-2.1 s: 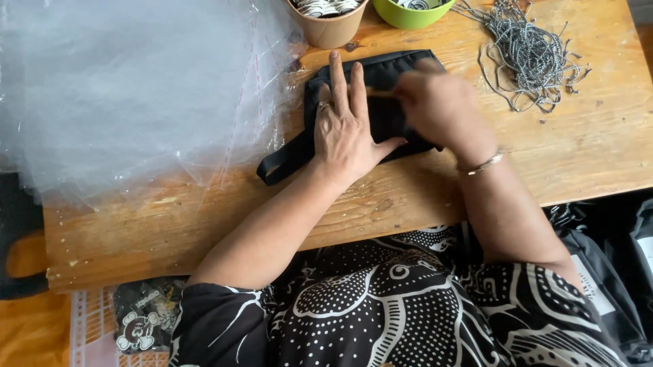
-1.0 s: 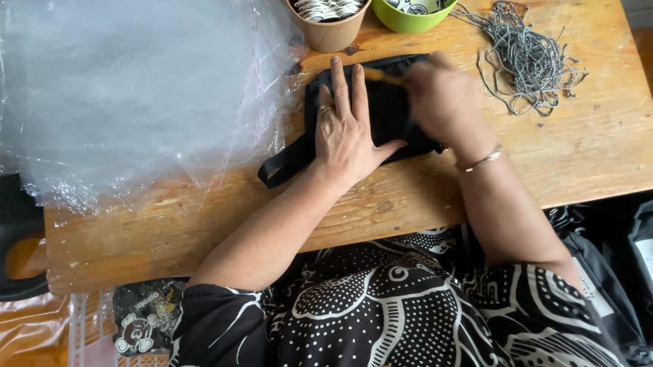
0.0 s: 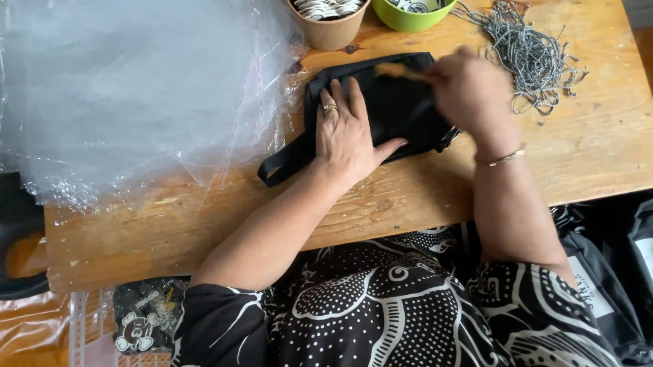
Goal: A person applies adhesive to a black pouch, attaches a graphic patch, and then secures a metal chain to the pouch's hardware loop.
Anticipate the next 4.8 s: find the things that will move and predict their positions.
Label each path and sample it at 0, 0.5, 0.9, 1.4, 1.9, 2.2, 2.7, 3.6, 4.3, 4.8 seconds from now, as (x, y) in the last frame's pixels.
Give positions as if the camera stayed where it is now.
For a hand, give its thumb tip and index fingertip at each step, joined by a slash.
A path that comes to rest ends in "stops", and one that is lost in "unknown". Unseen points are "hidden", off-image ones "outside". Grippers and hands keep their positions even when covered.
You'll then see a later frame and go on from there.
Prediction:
black pouch with white graphic patch: (380, 108) (380, 108) (380, 108) (392, 91) (411, 99) (394, 107) (389, 108) (381, 112) (380, 113) (381, 121)
orange toothbrush: (431, 79) (380, 89) (460, 61) (481, 56) (529, 85) (510, 96) (415, 74) (416, 86) (450, 91) (443, 83)
left hand: (405, 141)/(350, 79) (402, 143)/(359, 93) (408, 135)/(358, 91) (359, 86)/(300, 54) (361, 104)/(351, 109) (322, 137)/(346, 129) (389, 120)/(381, 88) (387, 124)/(368, 92) (387, 126)/(367, 85) (372, 101)/(352, 105)
right hand: (434, 74)/(428, 73) (376, 91)/(373, 90) (467, 65)/(459, 58) (447, 75)/(453, 52) (494, 137)/(471, 100) (485, 136)/(456, 97) (415, 74)/(411, 71) (415, 86)/(407, 76) (457, 72)/(467, 73) (384, 81)/(387, 65)

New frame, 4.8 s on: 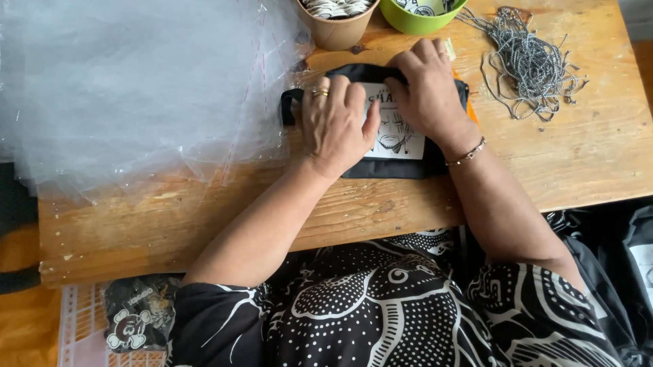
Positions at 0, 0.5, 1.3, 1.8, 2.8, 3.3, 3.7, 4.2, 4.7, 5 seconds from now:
black pouch with white graphic patch: (386, 121) (400, 123) (416, 129) (419, 129) (407, 136) (402, 142) (398, 138) (398, 143) (397, 134) (393, 145)
left hand: (378, 101)/(357, 105) (357, 77)/(334, 78) (357, 72)/(370, 77) (363, 103)/(376, 86) (384, 117)/(372, 116) (382, 116)/(375, 113) (382, 102)/(378, 99) (385, 109)/(380, 106) (375, 98)/(370, 97) (374, 90)/(350, 59)
right hand: (389, 82)/(392, 66) (417, 82)/(415, 70) (407, 78)/(409, 82) (423, 76)/(423, 80) (382, 86)/(395, 78) (396, 136)/(402, 109) (401, 129)/(426, 118) (386, 134)/(393, 116) (400, 119)/(413, 111) (392, 127)/(400, 117)

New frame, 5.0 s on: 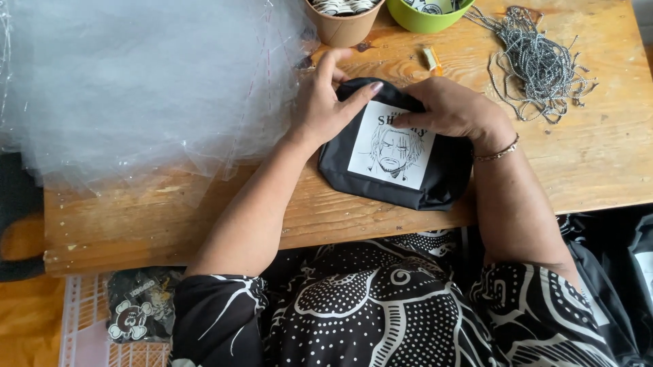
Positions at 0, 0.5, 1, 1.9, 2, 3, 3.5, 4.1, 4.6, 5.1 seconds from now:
black pouch with white graphic patch: (396, 145) (386, 128) (386, 130) (380, 125) (378, 126) (382, 127) (379, 139) (384, 147) stops
left hand: (378, 89)/(355, 58) (356, 89)/(337, 54) (411, 138)/(394, 86) (407, 137)/(387, 84) (407, 138)/(388, 83) (411, 142)/(390, 80) (402, 107)/(386, 86) (403, 103)/(393, 98) (395, 110)/(380, 99) (393, 116)/(376, 106)
right hand: (396, 126)/(404, 117) (385, 102)/(399, 63) (431, 80)/(438, 61) (453, 72)/(466, 75) (446, 74)/(458, 81) (453, 77)/(445, 64) (426, 75)/(414, 56) (404, 90)/(413, 106) (392, 81)/(411, 94) (390, 82)/(404, 89)

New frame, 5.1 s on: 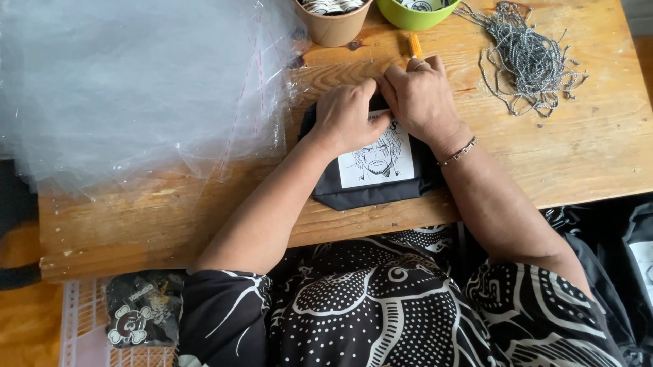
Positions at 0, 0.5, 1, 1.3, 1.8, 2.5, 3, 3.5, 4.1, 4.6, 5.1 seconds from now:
orange toothbrush: (416, 51) (416, 51) (416, 51) (431, 58) (470, 61) (460, 65) (457, 75) (460, 79) (454, 77) (471, 82) (476, 80)
left hand: (385, 114)/(369, 104) (376, 107)/(371, 93) (379, 103)/(373, 90) (380, 97)/(369, 96) (378, 95)/(366, 99) (383, 89)/(368, 93) (391, 95)/(376, 98) (392, 99)/(376, 96) (391, 106)/(372, 100) (396, 127)/(371, 119) (396, 100)/(382, 106)
right hand: (382, 80)/(396, 86) (384, 77)/(395, 90) (387, 83)/(392, 94) (429, 62)/(437, 59) (465, 69)/(469, 63) (413, 103)/(413, 70) (411, 112)/(412, 98) (404, 108)/(436, 105) (400, 111)/(428, 104) (412, 133)/(409, 113) (407, 122)/(443, 113)

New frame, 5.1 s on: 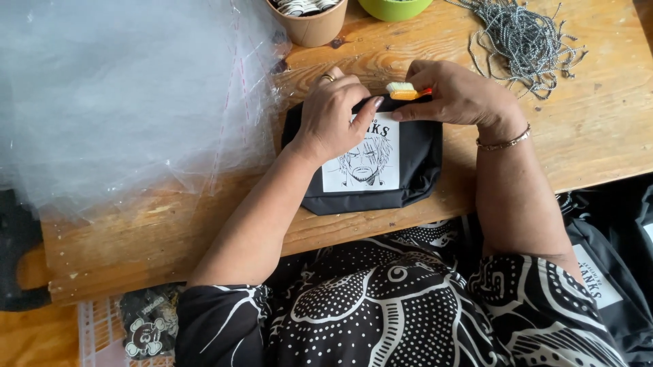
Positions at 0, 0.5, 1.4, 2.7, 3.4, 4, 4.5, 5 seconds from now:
black pouch with white graphic patch: (363, 153) (361, 141) (357, 125) (353, 118) stops
orange toothbrush: (428, 92) (435, 73) (444, 64) (421, 76) (418, 88) (461, 70) (420, 105) (449, 62)
left hand: (380, 98)/(367, 105) (367, 89)/(352, 97) (359, 92)/(345, 51) (407, 131)/(343, 57) (406, 132)/(341, 59) (406, 138)/(346, 59) stops
right hand: (394, 119)/(431, 106) (404, 101)/(396, 85) (392, 64)/(417, 46) (403, 69)/(394, 57) (395, 90)/(384, 84) (454, 78)/(445, 62) (411, 111)/(400, 107) (428, 66)/(421, 55)

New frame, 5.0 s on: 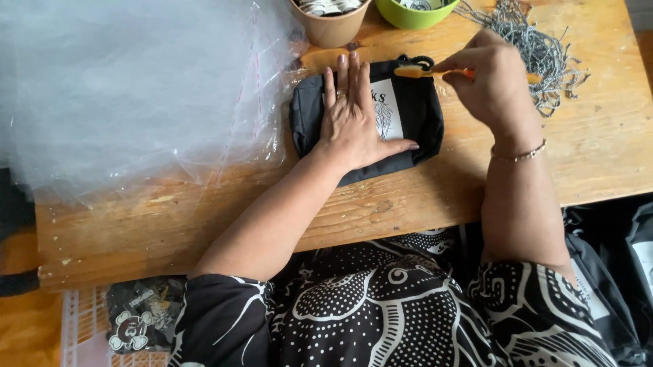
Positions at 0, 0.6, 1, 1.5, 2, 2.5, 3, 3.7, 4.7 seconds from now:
black pouch with white graphic patch: (367, 119) (367, 119) (367, 119) (367, 119) (367, 119) (367, 119) (367, 119) (367, 119) (363, 139)
orange toothbrush: (465, 73) (471, 78) (459, 121) (485, 65) (449, 81) (457, 93) stops
left hand: (418, 146)/(362, 63) (399, 116)/(369, 53) (395, 110)/(376, 60) (414, 126)/(384, 70) (419, 142)/(395, 75) (417, 137)/(401, 74) (408, 132)/(366, 73) (412, 134)/(366, 74) (373, 76)/(385, 62)
right hand: (444, 76)/(438, 64) (454, 79)/(443, 67) (451, 127)/(443, 122) (489, 70)/(489, 71) (446, 69)/(452, 71) (359, 114)/(378, 62) (370, 99)/(398, 54) (356, 113)/(370, 77) (402, 88)/(394, 77)

